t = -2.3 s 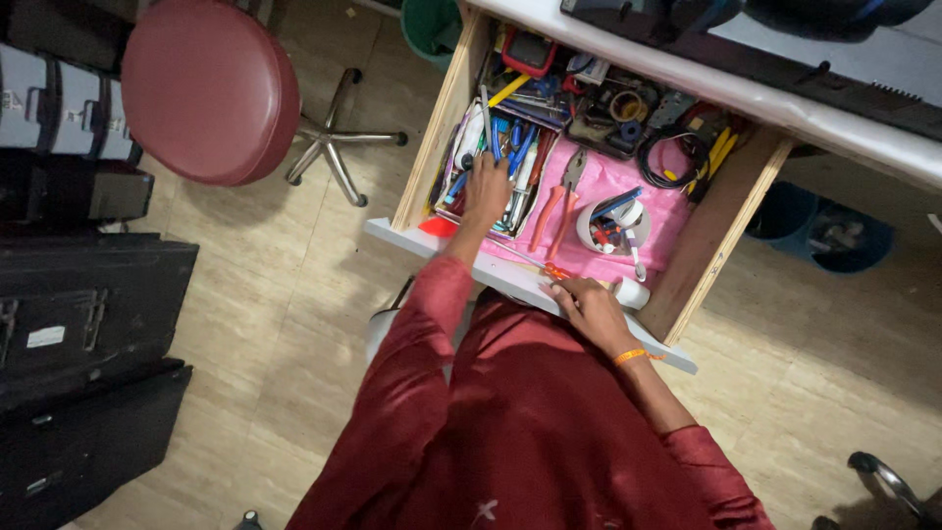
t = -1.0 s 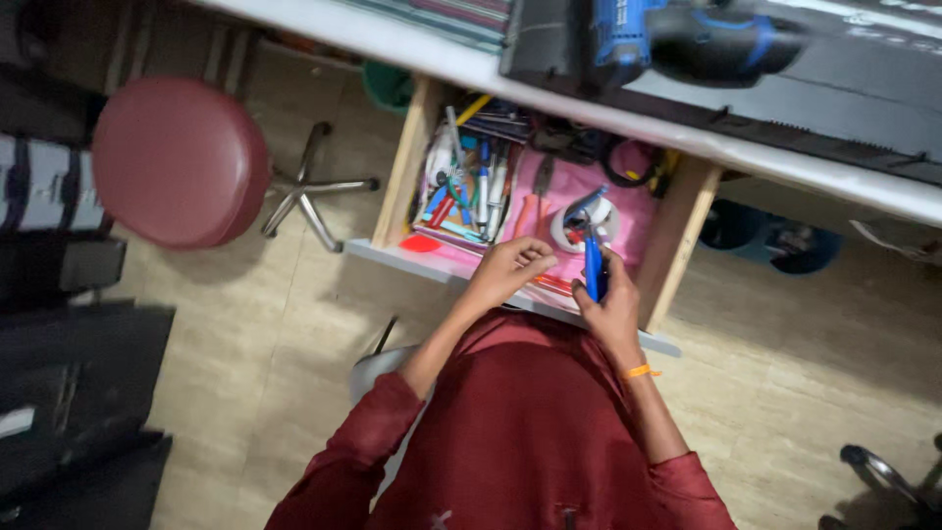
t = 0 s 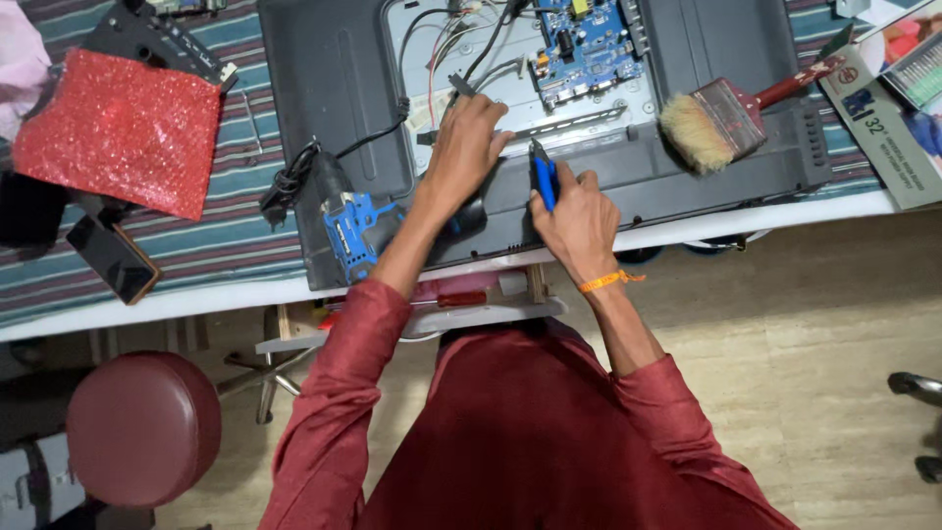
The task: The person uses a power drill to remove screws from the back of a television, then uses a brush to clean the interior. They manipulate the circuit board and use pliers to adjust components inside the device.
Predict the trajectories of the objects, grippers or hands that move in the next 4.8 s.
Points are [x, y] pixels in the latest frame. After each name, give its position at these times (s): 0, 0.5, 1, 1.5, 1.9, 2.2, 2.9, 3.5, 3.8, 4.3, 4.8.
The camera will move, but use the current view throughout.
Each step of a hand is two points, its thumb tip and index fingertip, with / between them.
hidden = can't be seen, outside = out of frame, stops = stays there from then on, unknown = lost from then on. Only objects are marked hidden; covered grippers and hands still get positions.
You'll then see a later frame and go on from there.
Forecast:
blue-handled cutting pliers: [543, 172] [530, 164] [526, 164] [524, 157] [521, 162] [520, 160] [527, 157] [533, 159] [527, 154] [519, 166] [527, 163]
left hand: [508, 139]/[505, 115] [506, 136]/[504, 130] stops
right hand: [536, 196]/[557, 172] [526, 185]/[548, 150] [518, 159]/[521, 170] [529, 182]/[534, 160] [518, 165]/[519, 162] [532, 175]/[536, 163] [518, 162]/[520, 162] [546, 186]/[535, 145] [521, 173]/[525, 163] [508, 175]/[513, 168] [531, 173]/[539, 153]

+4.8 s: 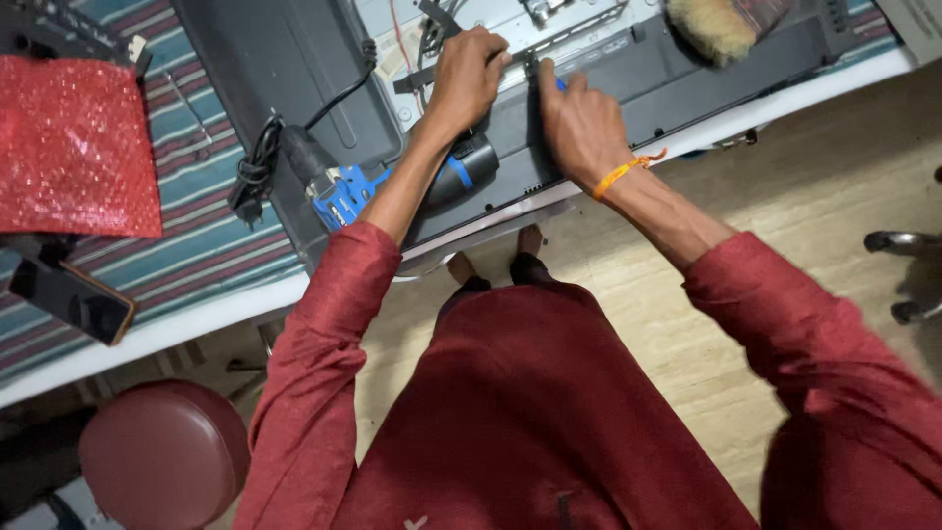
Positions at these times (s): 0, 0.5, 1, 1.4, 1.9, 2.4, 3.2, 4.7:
right hand: [555, 91]/[560, 63] [547, 94]/[551, 80] [558, 102]/[551, 63] [545, 91]/[550, 69] [564, 100]/[558, 72] [545, 93]/[544, 83] [535, 96]/[534, 75] [545, 109]/[548, 79]

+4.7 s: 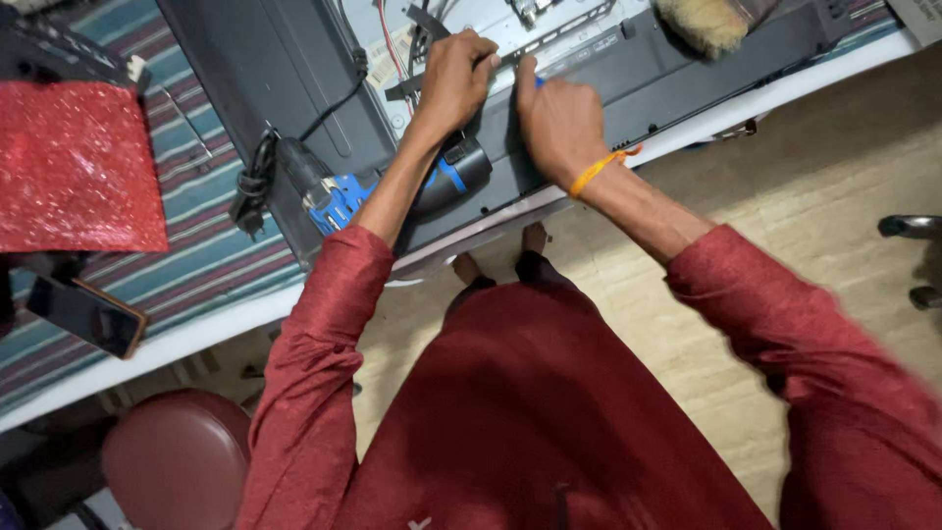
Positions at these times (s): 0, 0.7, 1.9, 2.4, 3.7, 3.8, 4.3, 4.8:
right hand: [539, 107]/[540, 77] [529, 102]/[534, 82] [534, 102]/[535, 76] [523, 88]/[522, 83] [533, 106]/[537, 89] [538, 103]/[542, 85] [521, 89]/[520, 89] [536, 96]/[540, 75]

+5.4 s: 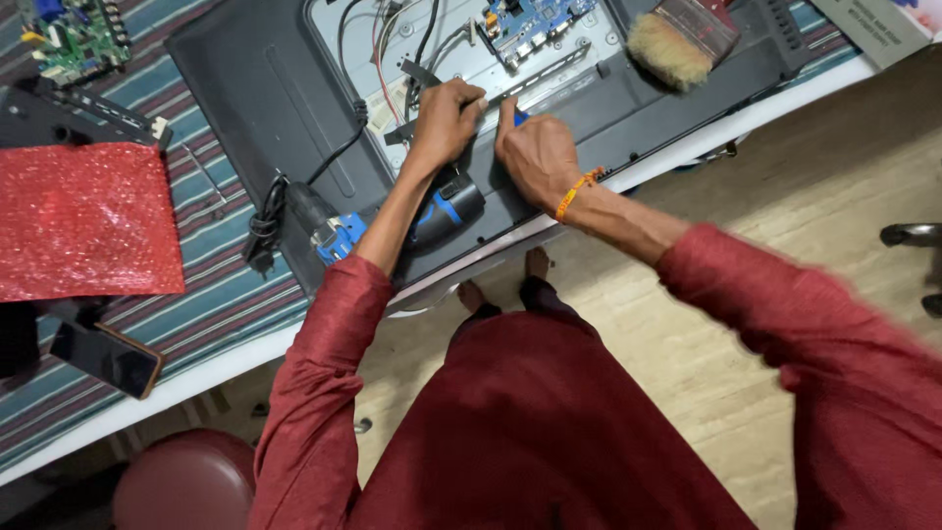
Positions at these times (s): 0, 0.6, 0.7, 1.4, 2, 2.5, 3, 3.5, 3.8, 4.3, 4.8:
blue-handled cutting pliers: [518, 116] [538, 165] [571, 171] [425, 201] [411, 204] [385, 210] [367, 216] [389, 192] [442, 163] [438, 185] [361, 160]
wide paintbrush with red handle: [689, 32] [689, 32] [689, 32] [703, 43] [560, 132] [635, 78] outside outside [591, 82] outside outside
left hand: [480, 105]/[480, 99] [474, 110]/[471, 94] [471, 114]/[463, 97] [395, 162]/[422, 134] [380, 184]/[400, 151] [356, 184]/[379, 146] [335, 194]/[355, 157] [357, 171]/[377, 136] [404, 145]/[419, 112] [408, 162]/[416, 122] [344, 138]/[362, 104]
right hand: [513, 140]/[517, 128] [542, 145]/[538, 147] [569, 154]/[566, 153] [674, 60]/[758, 11] [579, 128]/[562, 106] [610, 85]/[610, 58] [563, 46]/[589, 11] [624, 5]/outside [574, 106]/[579, 83] [634, 27]/outside outside

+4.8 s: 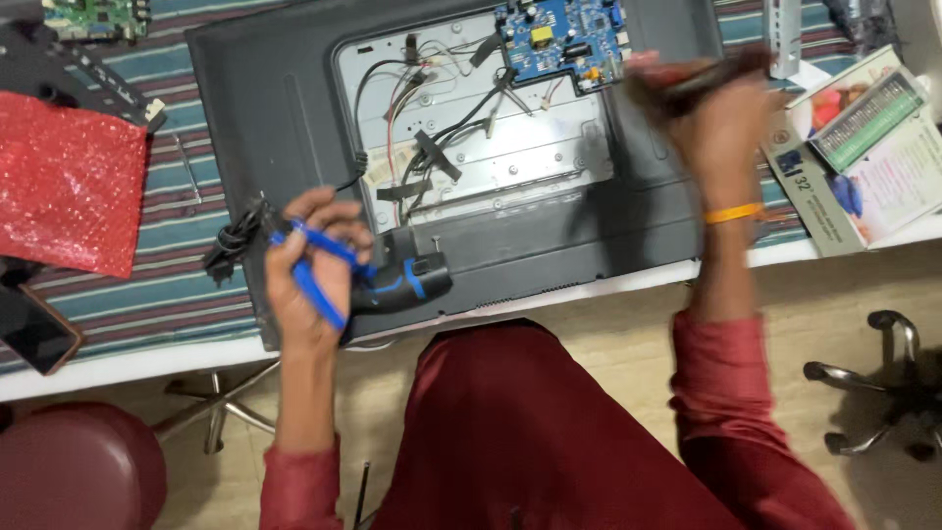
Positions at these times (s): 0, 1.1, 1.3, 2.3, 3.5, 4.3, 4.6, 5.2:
blue-handled cutting pliers: [312, 262] [322, 146] [348, 111] [327, 117] stops
wide paintbrush with red handle: [689, 82] [669, 194] [684, 205] [664, 194] stops
blue circuit board: [561, 41] [561, 41] [561, 41] [544, 68] [524, 91] [524, 97] stops
left hand: [302, 233]/[332, 193] [336, 124]/[303, 102] [364, 111]/[330, 87] [475, 158]/[471, 152] [484, 149]/[480, 145] [487, 152]/[485, 147] stops
right hand: [619, 111]/[636, 98] [661, 196]/[665, 183] [697, 191]/[719, 189] [585, 47]/[587, 55] [565, 102]/[564, 109] [567, 110]/[575, 110] [568, 113]/[585, 100] [572, 122]/[591, 103]

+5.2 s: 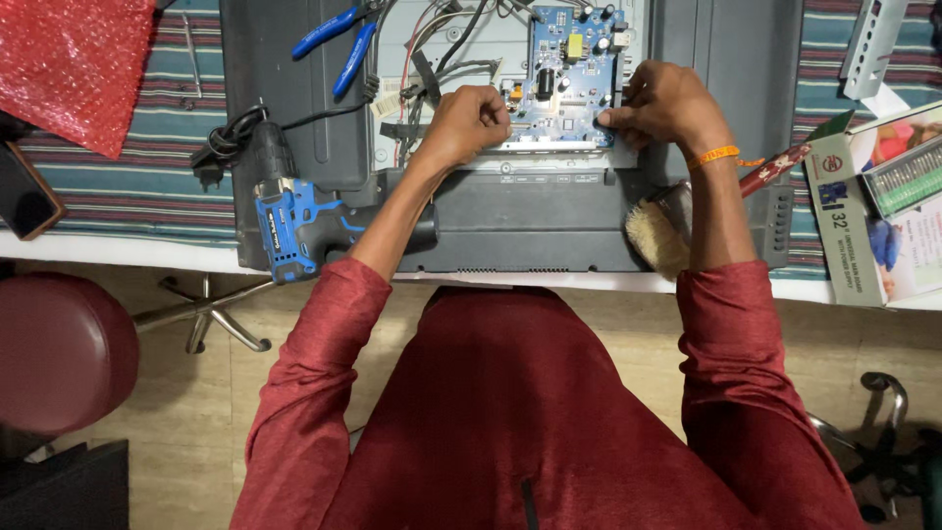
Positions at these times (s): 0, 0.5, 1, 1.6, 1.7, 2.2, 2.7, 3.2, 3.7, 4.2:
blue circuit board: [570, 77] [571, 76] [570, 81] [586, 53] [586, 50] [589, 53] [584, 57] [575, 79] [572, 81] [573, 88]
left hand: [507, 130]/[502, 124] [506, 132]/[506, 128] [509, 134]/[507, 133] [518, 153]/[513, 146] [518, 151]/[513, 144] [519, 136]/[509, 137] [523, 97]/[511, 97] [516, 113]/[504, 114] [512, 115]/[500, 117] [515, 133]/[506, 121]
right hand: [605, 117]/[634, 100] [607, 116]/[632, 99] [607, 119]/[632, 109] [634, 62]/[646, 68] [633, 63]/[645, 68] [634, 69]/[641, 76] [629, 82]/[628, 75] [615, 109]/[637, 69] [610, 115]/[637, 70] [612, 120]/[639, 79]

